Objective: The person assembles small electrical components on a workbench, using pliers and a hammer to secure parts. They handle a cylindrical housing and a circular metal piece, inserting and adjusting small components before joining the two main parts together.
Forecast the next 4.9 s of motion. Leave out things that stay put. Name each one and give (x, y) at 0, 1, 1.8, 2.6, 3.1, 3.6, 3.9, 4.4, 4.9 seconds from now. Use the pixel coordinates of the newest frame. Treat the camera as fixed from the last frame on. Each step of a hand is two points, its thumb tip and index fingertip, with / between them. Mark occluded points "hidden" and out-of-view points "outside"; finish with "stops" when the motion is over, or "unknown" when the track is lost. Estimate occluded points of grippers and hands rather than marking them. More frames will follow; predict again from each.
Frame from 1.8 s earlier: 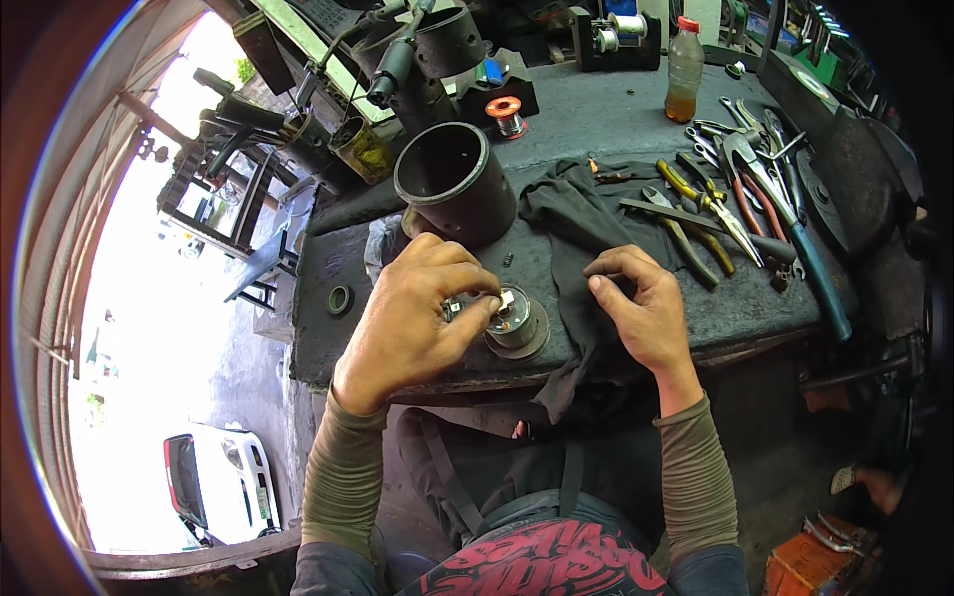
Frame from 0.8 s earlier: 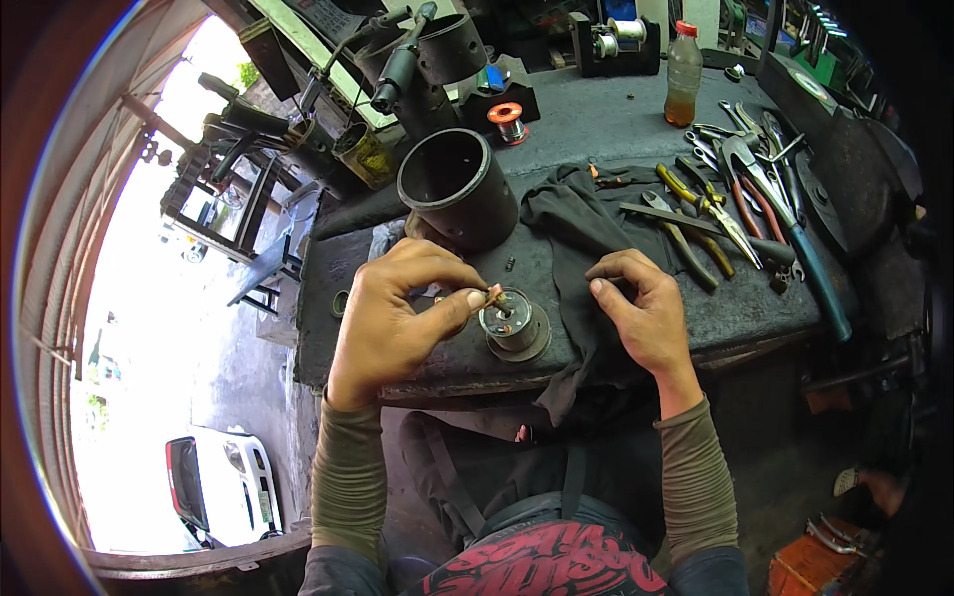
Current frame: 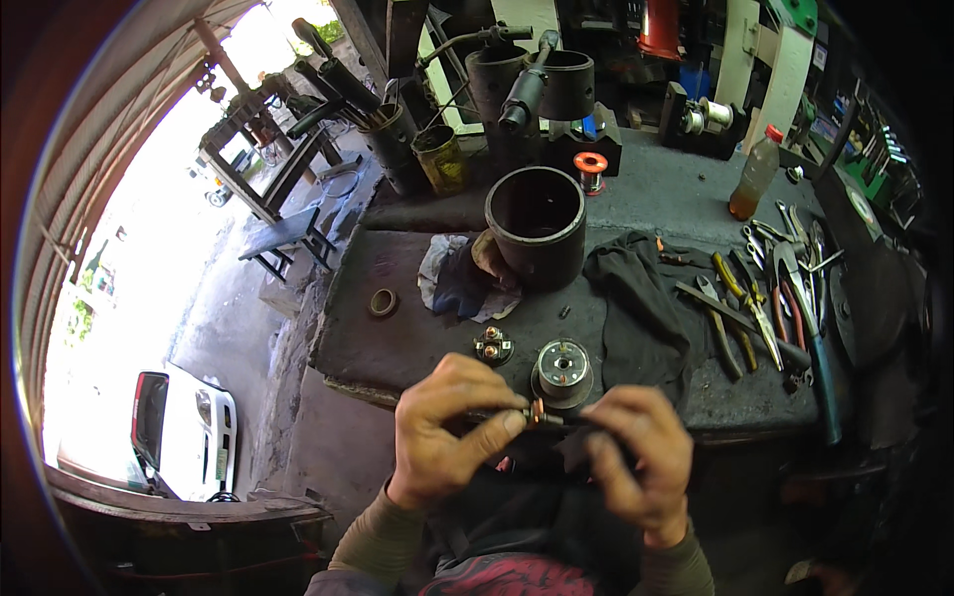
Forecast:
black solenoid cap with two terminal studs: (492, 347) (492, 347) (492, 347) (492, 347) (492, 347) (492, 347) (496, 347) (466, 368) (481, 368)
plunger rod with copper contact plate: (540, 416) (566, 359) (571, 357) (571, 364) (562, 363) stops
small coil spring: (565, 311) (565, 311) (565, 311) (565, 311) (565, 311) (565, 311) (565, 311) (563, 330) (560, 356)
left hand: (519, 420)/(517, 399) (540, 374)/(554, 353) (554, 369)/(562, 352) (549, 376)/(565, 357) (535, 370)/(541, 347) (492, 370)/(487, 310) (501, 365)/(497, 310) (474, 388)/(458, 333) (488, 385)/(474, 333)
right hand: (591, 436)/(594, 407) (615, 359)/(621, 352) (611, 358)/(616, 349) (610, 354)/(615, 348) (611, 355)/(615, 347) (621, 352)/(624, 347) (610, 335)/(611, 328) (582, 311)/(576, 297) (589, 360)/(575, 343)

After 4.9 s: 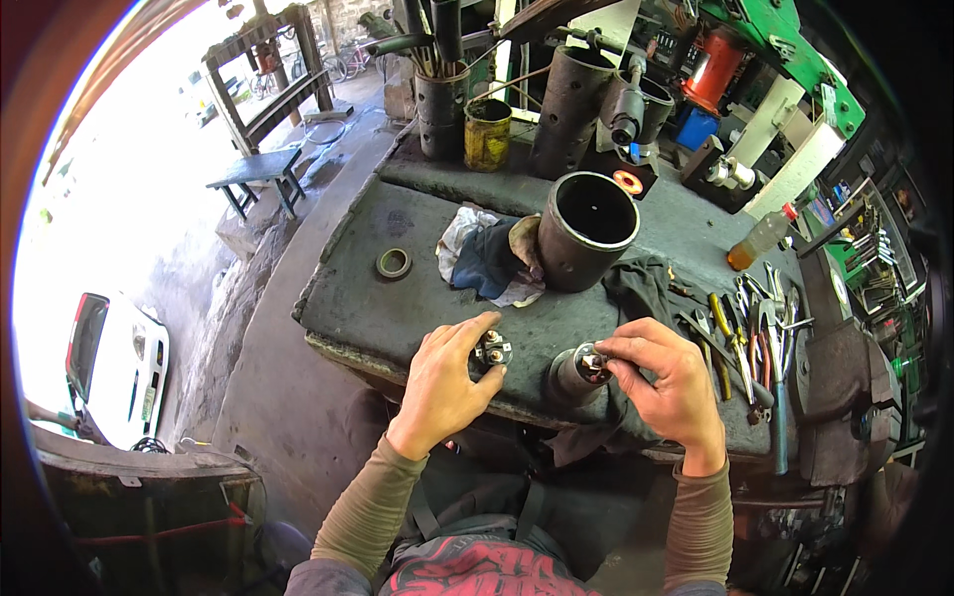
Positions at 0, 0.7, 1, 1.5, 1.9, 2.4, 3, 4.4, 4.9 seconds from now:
black solenoid cap with two terminal studs: (490, 352) (499, 342) (534, 340) (527, 370) (514, 412) (546, 445) (558, 445) (610, 375) (605, 381)
left hand: (496, 370)/(493, 315) (505, 363)/(500, 300) (536, 369)/(532, 289) (529, 400)/(521, 317) (523, 437)/(499, 370) (546, 475)/(538, 407) (560, 475)/(553, 407) (583, 399)/(587, 341) (582, 404)/(585, 347)
right hand: (614, 364)/(606, 346) (623, 373)/(621, 340) (639, 380)/(646, 352) (633, 367)/(635, 360) (604, 412)/(610, 398) (543, 478)/(566, 424) (550, 477)/(574, 416) (604, 408)/(604, 339) (605, 413)/(600, 341)

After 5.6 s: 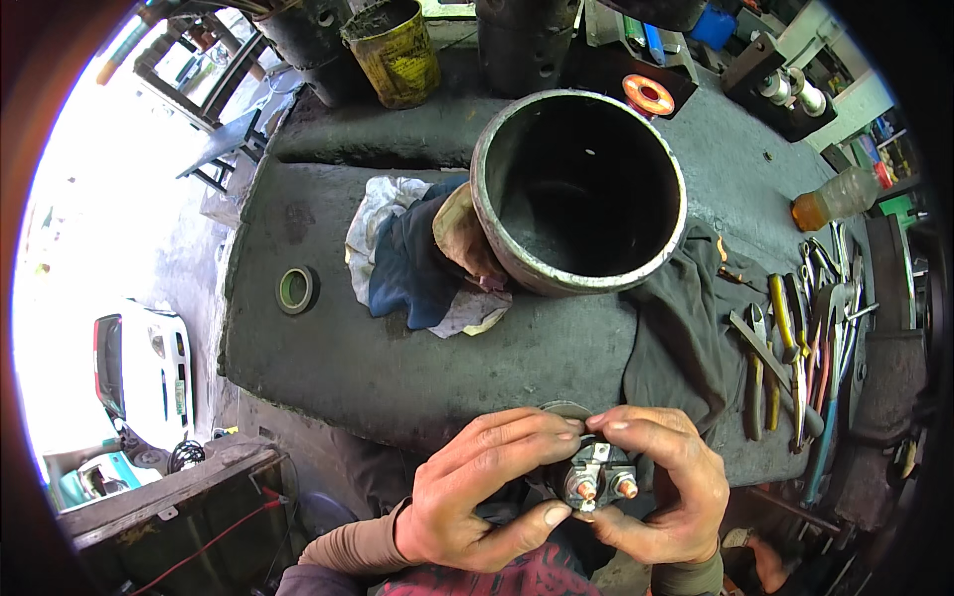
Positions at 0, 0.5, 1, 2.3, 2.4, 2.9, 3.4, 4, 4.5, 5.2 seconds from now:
black solenoid cap with two terminal studs: (598, 478) (603, 522) (602, 494) (594, 487) stops
left hand: (559, 502)/(564, 437) (556, 535)/(564, 493) (562, 528)/(555, 467) (557, 519)/(550, 458) stops
right hand: (586, 508)/(604, 426) (587, 540)/(608, 474) (576, 524)/(604, 447) (582, 518)/(602, 437) stops

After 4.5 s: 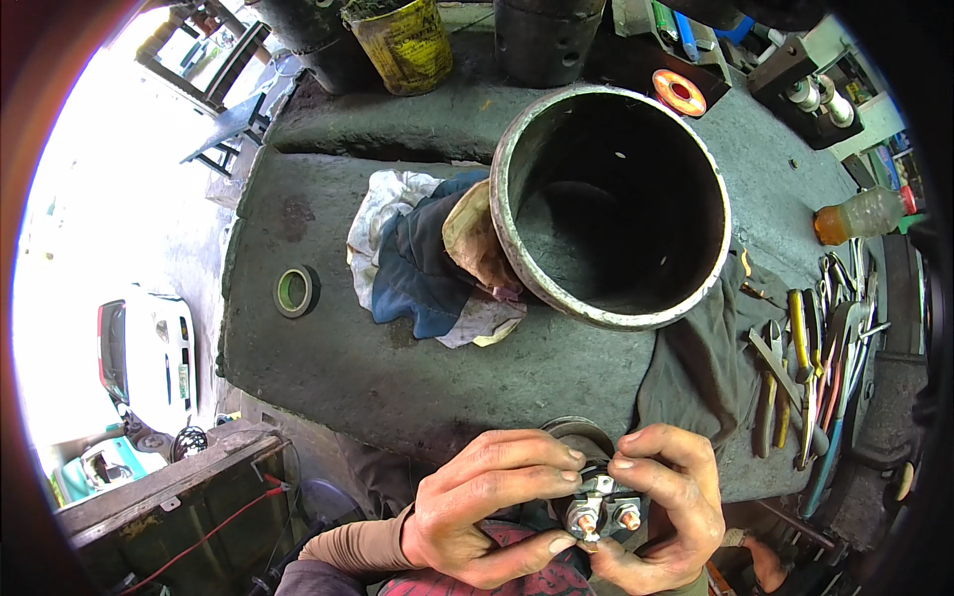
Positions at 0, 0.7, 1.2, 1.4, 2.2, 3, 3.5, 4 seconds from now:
cylindrical metal solenoid housing: (580, 443) (580, 443) (580, 443) (580, 443) (580, 443) (566, 460) (560, 448) (567, 469)
black solenoid cap with two terminal studs: (601, 508) (605, 511) (597, 508) (602, 506) (599, 499) (593, 482) (592, 458) (587, 480)
left hand: (565, 533)/(558, 476) (564, 537)/(560, 479) (562, 540)/(561, 466) (564, 537)/(573, 460) (563, 533)/(579, 454) (574, 499)/(584, 430) (575, 498)/(565, 415) (576, 520)/(611, 437)
right hand: (588, 539)/(613, 462) (589, 543)/(616, 464) (586, 539)/(612, 464) (584, 538)/(614, 460) (565, 542)/(613, 457) (575, 527)/(609, 446) (562, 512)/(620, 422) (583, 502)/(615, 434)

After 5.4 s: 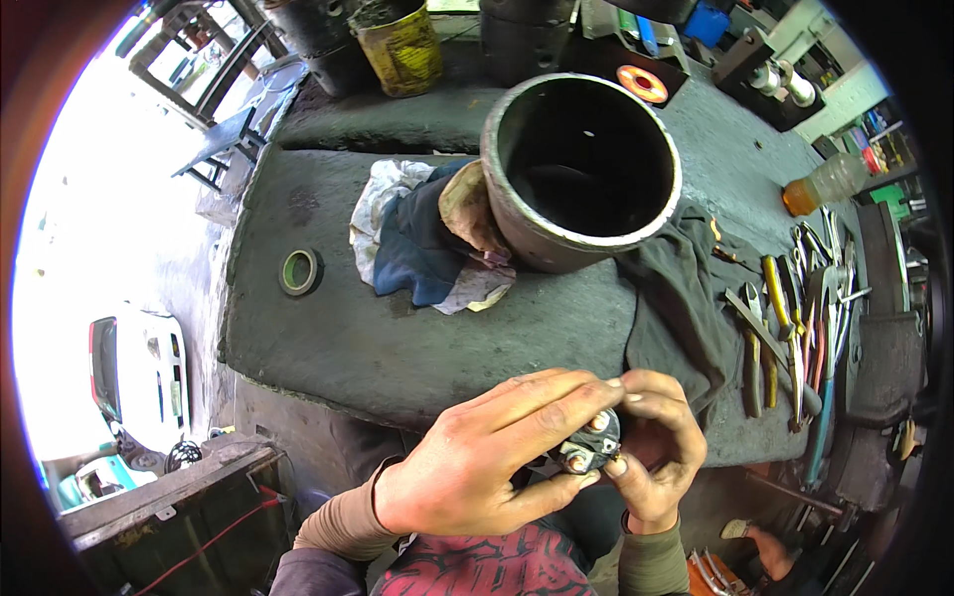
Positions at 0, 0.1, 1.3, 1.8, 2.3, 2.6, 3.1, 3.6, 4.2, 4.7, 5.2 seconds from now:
cylindrical metal solenoid housing: (571, 444) (567, 441) (561, 429) (572, 442) (562, 425) (560, 424) (558, 423) (551, 419) (570, 413) (553, 408) (563, 420)
black solenoid cap with two terminal studs: (590, 441) (585, 435) (583, 418) (596, 425) (596, 418) (595, 420) (592, 414) (588, 411) (601, 399) (593, 404) (561, 406)
left hand: (571, 473)/(616, 381) (571, 472)/(609, 373) (582, 447)/(605, 371) (596, 452)/(618, 373) (597, 485)/(600, 364) (601, 482)/(599, 369) (603, 467)/(599, 370) (603, 463)/(595, 373) (594, 441)/(599, 349) (586, 461)/(597, 347) (578, 445)/(577, 364)
right hand: (605, 464)/(620, 404) (601, 455)/(613, 401) (595, 434)/(608, 398) (609, 439)/(620, 402) (613, 441)/(621, 399) (613, 443)/(623, 398) (611, 436)/(619, 393) (610, 436)/(613, 387) (589, 449)/(615, 377) (597, 443)/(619, 367) (603, 433)/(606, 401)

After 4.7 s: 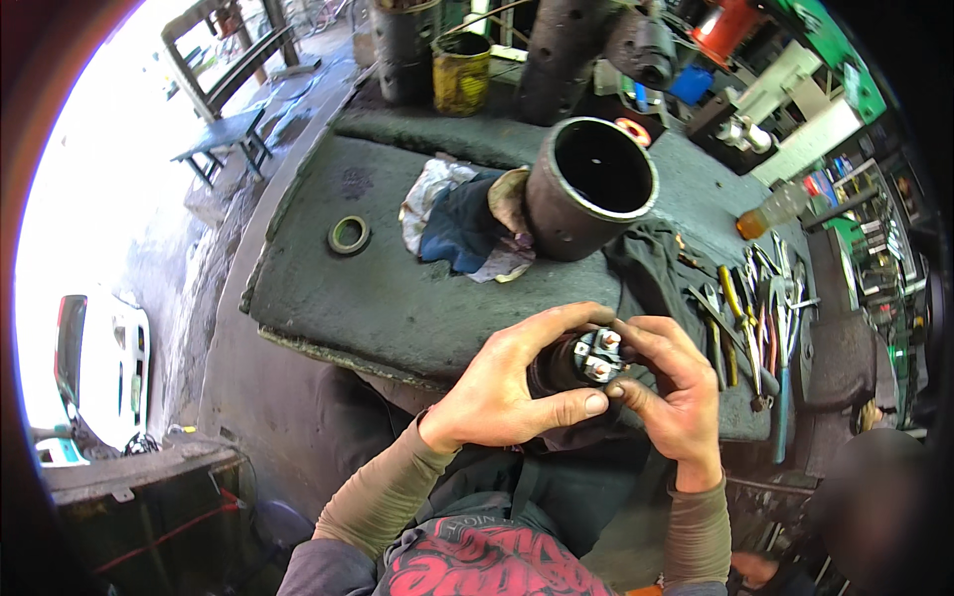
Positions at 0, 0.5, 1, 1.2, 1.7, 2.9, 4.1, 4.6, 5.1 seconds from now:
cylindrical metal solenoid housing: (565, 364) (577, 375) (585, 370) (590, 370) (585, 378) (568, 373) (587, 377) stops
black solenoid cap with two terminal studs: (598, 356) (573, 359) (567, 351) (577, 350) (585, 349) (590, 357) (610, 365) stops
claw hammer with blue handle: (783, 362) (783, 362) (783, 362) (783, 362) (784, 350) (770, 335) (790, 352) (767, 388) (766, 383)
left hand: (595, 403)/(599, 312) (587, 392)/(586, 323) (571, 379)/(575, 318) (574, 377)/(585, 316) (595, 389)/(594, 318) (606, 376)/(586, 328) (623, 384)/(609, 332) (630, 387)/(616, 335) (631, 388)/(619, 334)
right hand: (601, 392)/(616, 328) (602, 392)/(606, 357) (661, 395)/(671, 357) (761, 366)/(769, 348) (746, 361)/(763, 353) (765, 343)/(777, 333) (749, 376)/(763, 334) (697, 394)/(704, 352) (699, 387)/(703, 340)

